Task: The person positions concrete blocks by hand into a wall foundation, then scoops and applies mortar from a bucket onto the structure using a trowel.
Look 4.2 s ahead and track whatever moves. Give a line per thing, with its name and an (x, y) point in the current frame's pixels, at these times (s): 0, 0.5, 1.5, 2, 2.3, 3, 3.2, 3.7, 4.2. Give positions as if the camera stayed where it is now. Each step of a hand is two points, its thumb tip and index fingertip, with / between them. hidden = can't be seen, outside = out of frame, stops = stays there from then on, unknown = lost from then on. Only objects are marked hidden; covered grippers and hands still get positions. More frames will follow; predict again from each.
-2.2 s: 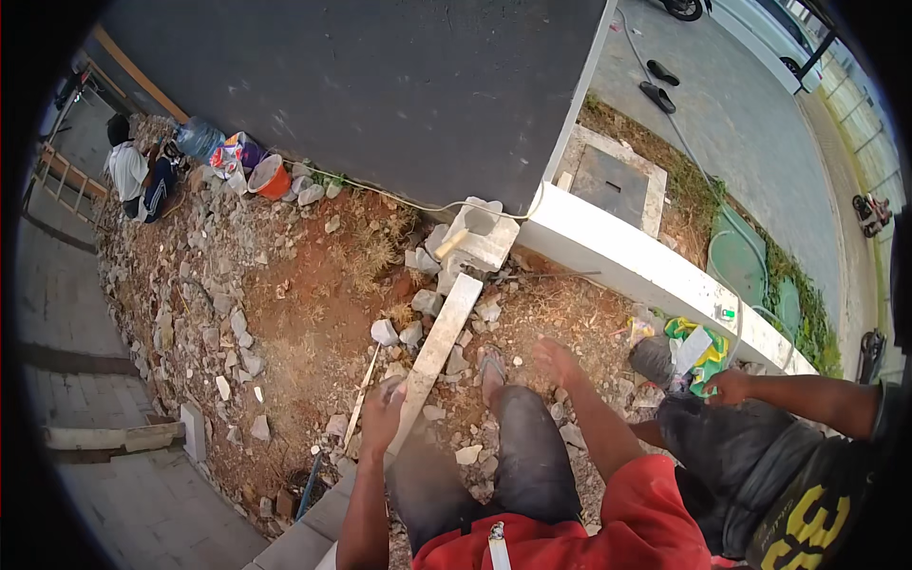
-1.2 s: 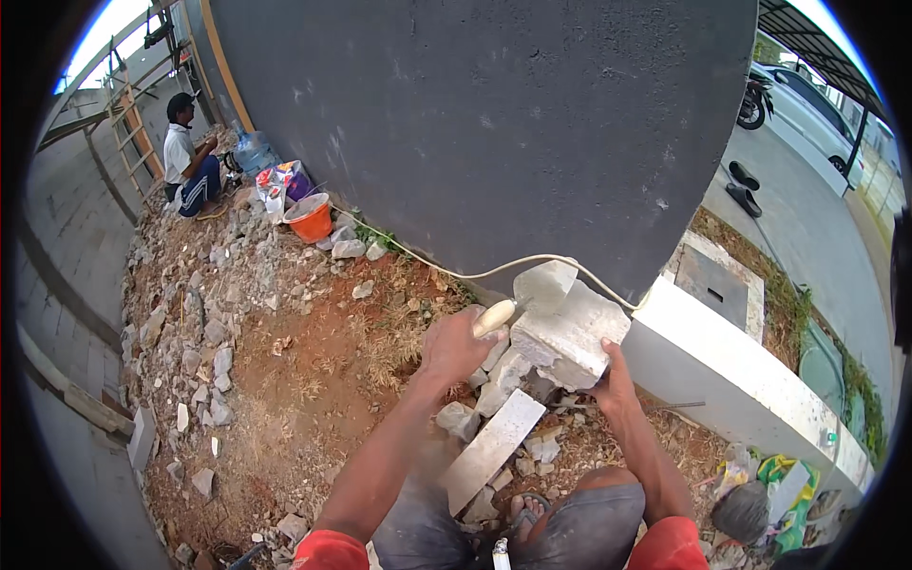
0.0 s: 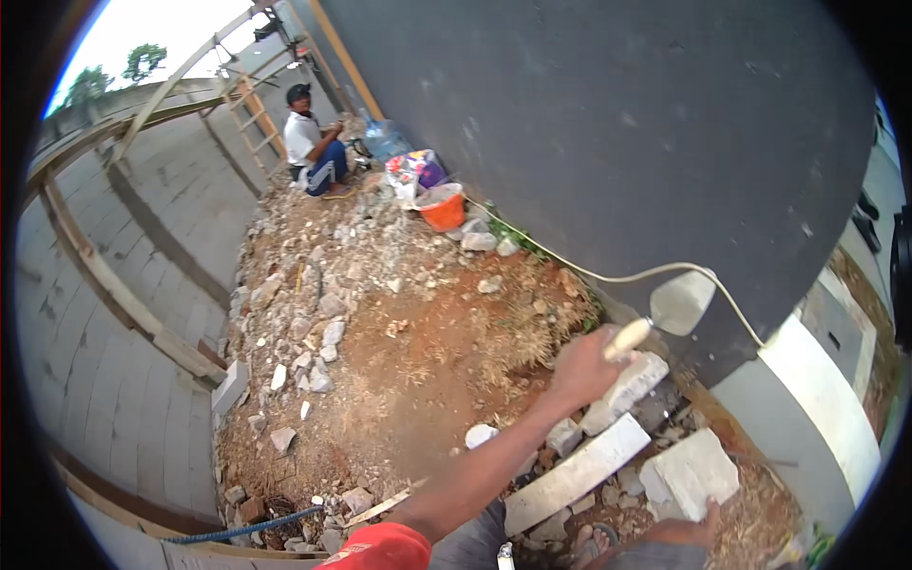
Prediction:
trowel with wooden handle: (657, 319) (654, 321) (651, 329) (646, 335) (605, 362) (515, 364) stops
large broken concrete block: (690, 477) (702, 453) (685, 420) (682, 422) (682, 421) (678, 421) (677, 423) (679, 412) (687, 409)
left hand: (633, 352)/(617, 329) (627, 357)/(613, 336) (629, 363)/(620, 348) (623, 370)/(612, 353) (580, 388)/(568, 367) (583, 436)/(586, 416) (649, 458)/(657, 431) (685, 439)/(694, 384) (694, 432)/(712, 372)
right hand: (716, 487)/(710, 476) (713, 462)/(734, 459) (670, 418)/(723, 417) (677, 413)/(710, 410) (676, 410)/(711, 406) (686, 413)/(708, 413) (681, 453)/(691, 449) (623, 471)/(653, 471) (671, 509)/(673, 505)

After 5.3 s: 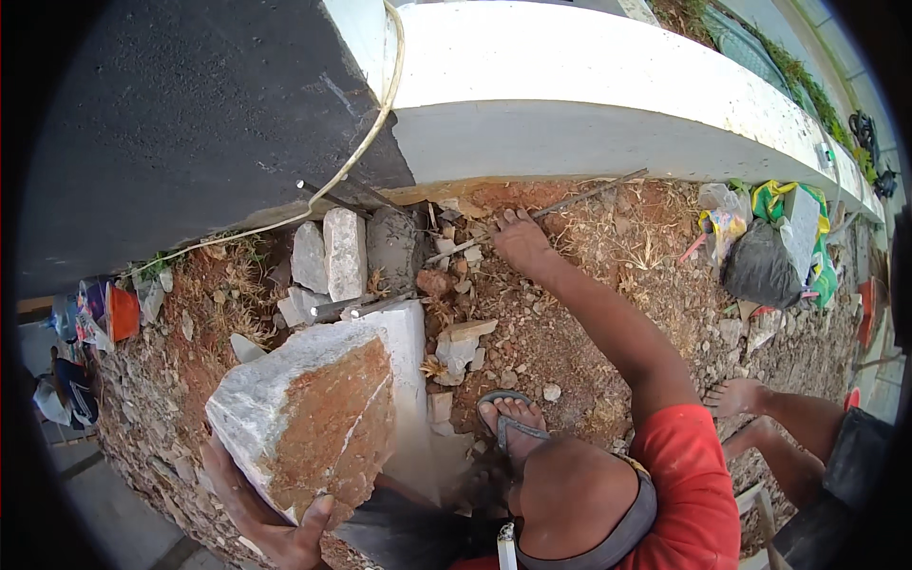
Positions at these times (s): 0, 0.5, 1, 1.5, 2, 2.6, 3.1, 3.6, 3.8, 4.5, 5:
large broken concrete block: (306, 420) (346, 438) (351, 443) (358, 436) (461, 273) (429, 233) (425, 232) (434, 239) (467, 251) (520, 248) (507, 242)
thin steel rod: (544, 211) (668, 266) (658, 273) stops
small grey concrete chunk: (459, 349) (459, 349) (459, 349) (459, 349) (581, 315) (613, 310) stops
brown dirt clod with dry grass: (435, 284) (435, 284) (435, 293) (651, 338) stops
left hand: (324, 500)/(207, 437) (363, 505)/(262, 451) (365, 503)/(270, 457) (381, 503)/(273, 447) (482, 332)/(416, 255) (460, 258)/(388, 218) (460, 255)/(386, 218) (465, 279)/(399, 241) (506, 299)/(454, 253) (521, 273)/(457, 244) (521, 286)/(441, 247)
right hand: (497, 236)/(495, 226) (629, 251)/(624, 237) (429, 302)/(413, 265) (502, 334)/(484, 283) (584, 334)/(597, 295) (543, 307)/(554, 265) (474, 272)/(479, 263) (489, 249)/(509, 234) (476, 237)/(525, 203) (557, 249)/(571, 229) (545, 251)/(526, 228)

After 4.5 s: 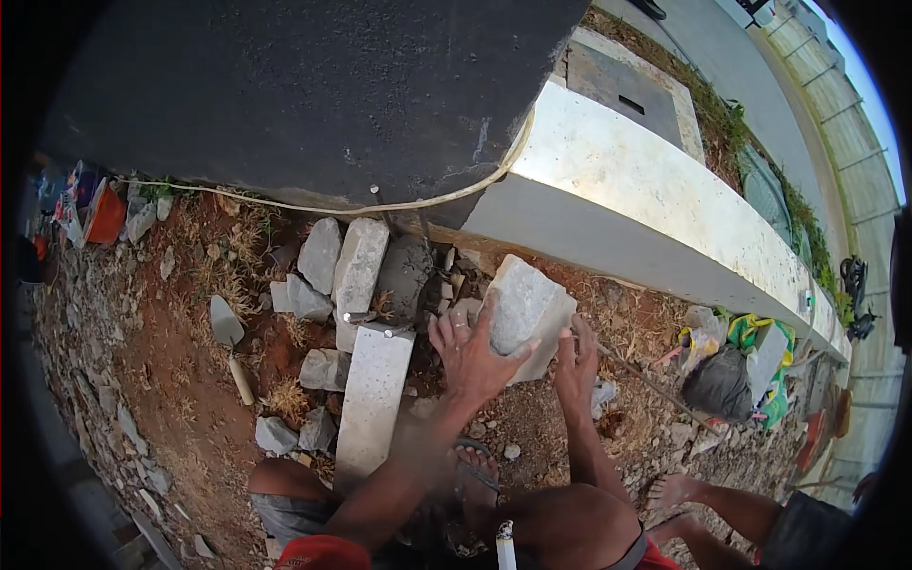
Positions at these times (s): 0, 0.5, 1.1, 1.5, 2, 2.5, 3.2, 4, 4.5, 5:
large broken concrete block: (524, 316) (519, 310) (452, 276) (476, 279) (451, 273) (451, 274) (467, 274) (452, 367) (447, 297) (448, 291)
left hand: (528, 340)/(478, 297) (528, 353)/(479, 299) (479, 292)/(410, 254) (502, 305)/(450, 249) (484, 282)/(413, 248) (486, 285)/(423, 251) (492, 292)/(431, 242) (466, 415)/(389, 330) (469, 305)/(398, 251) (470, 292)/(403, 248)
right hand: (562, 328)/(576, 314) (560, 329)/(542, 303) (484, 288)/(476, 284) (488, 296)/(459, 288) (481, 280)/(462, 276) (487, 282)/(463, 274) (486, 289)/(470, 285) (444, 294)/(448, 268) (457, 317)/(453, 281) (476, 319)/(478, 286)

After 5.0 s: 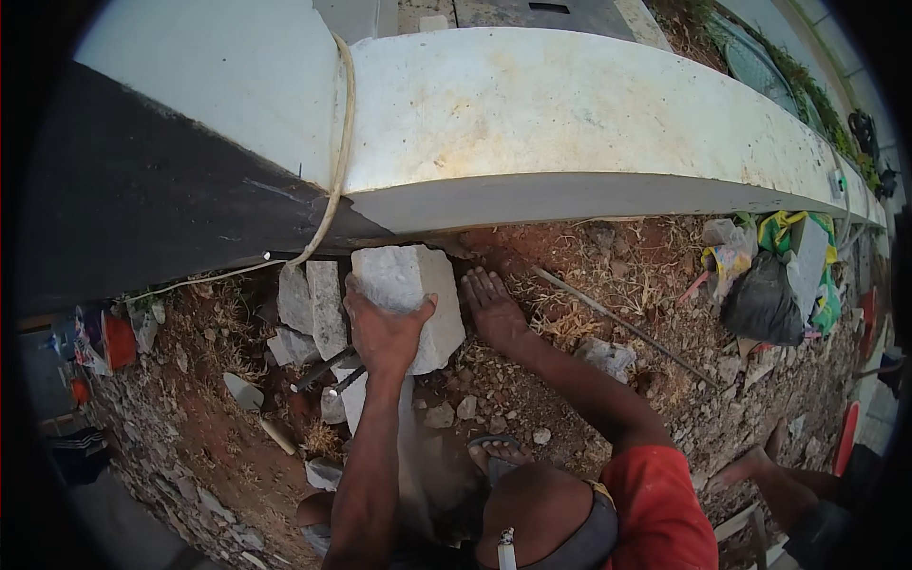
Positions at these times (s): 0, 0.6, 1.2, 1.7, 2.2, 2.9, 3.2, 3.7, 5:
large broken concrete block: (408, 304) (409, 291) (425, 292) (425, 290) (415, 286) (406, 286) stops
small grey concrete chunk: (608, 359) (608, 359) (608, 359) (608, 359) (608, 359) (546, 337) (468, 281) (461, 280) (461, 297)
left hand: (430, 298)/(348, 277) (441, 278)/(357, 263) (408, 322)/(433, 307) (415, 311)/(427, 306) (410, 318)/(421, 311) (395, 310)/(414, 313) stops
right hand: (466, 307)/(455, 273) (442, 280)/(446, 265) (408, 279)/(423, 242) (425, 260)/(440, 246) (402, 265)/(428, 251) (548, 334)/(575, 319) (470, 289)/(494, 284) (461, 296)/(487, 291) (620, 377)/(660, 347)

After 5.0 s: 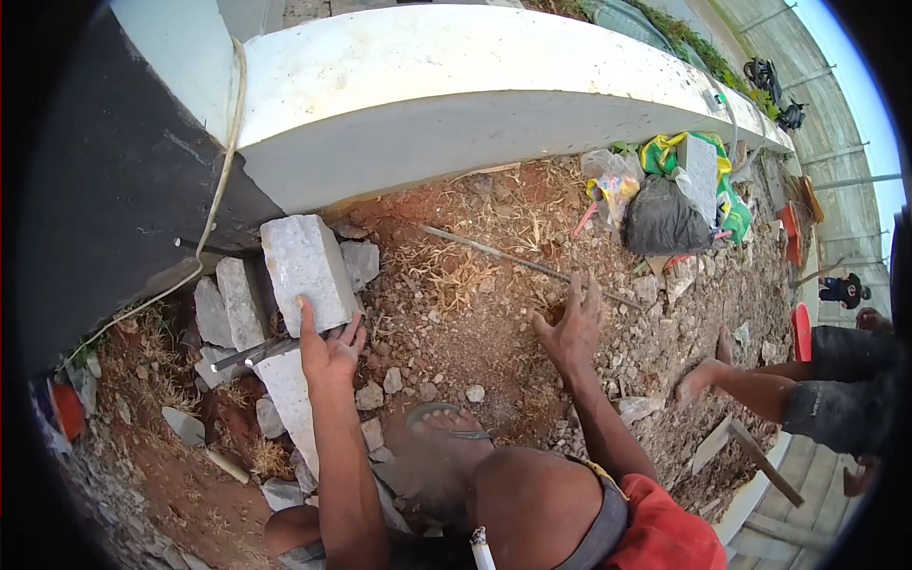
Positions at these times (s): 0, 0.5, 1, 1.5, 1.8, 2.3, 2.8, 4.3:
pale flat stone fragment: (638, 409) (638, 409) (638, 409) (638, 409) (638, 409) (639, 406) (640, 403) (355, 241)
brown dirt clod with dry grass: (561, 313) (362, 233) (365, 235) (365, 238) (365, 238) (365, 238) (365, 238) hidden
right hand: (535, 315)/(566, 277) (385, 251)/(407, 220) (341, 246)/(358, 229) (356, 245)/(366, 238) (395, 287)/(403, 267) (621, 386)/(660, 386) (642, 405)/(648, 381) (373, 261)/(376, 207)

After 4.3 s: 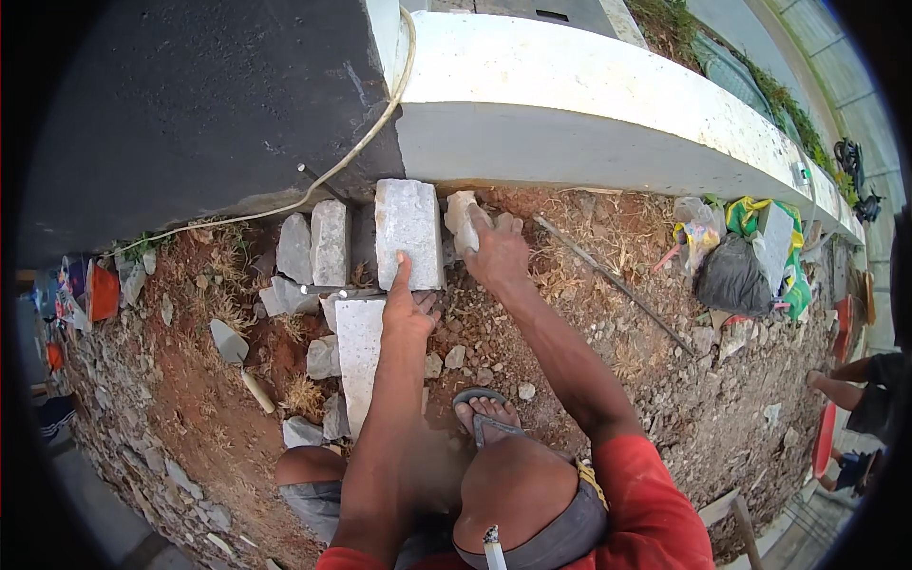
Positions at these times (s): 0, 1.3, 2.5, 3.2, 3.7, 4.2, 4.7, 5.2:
pale flat stone fragment: (462, 219) (460, 221) (451, 222) (450, 227) (457, 244) stops
left hand: (401, 247)/(412, 271) (400, 249)/(410, 266) (400, 250)/(409, 267) (375, 294)/(400, 304) (375, 408)/(372, 391) (418, 368)/(413, 347) (378, 396)/(363, 368) (274, 367)/(266, 372)
right hand: (472, 242)/(488, 194) (466, 243)/(494, 213) (447, 235)/(464, 228) (443, 232)/(460, 227) (498, 307)/(504, 301) (713, 385)/(690, 389) (798, 408)/(791, 382) (744, 457)/(753, 429)

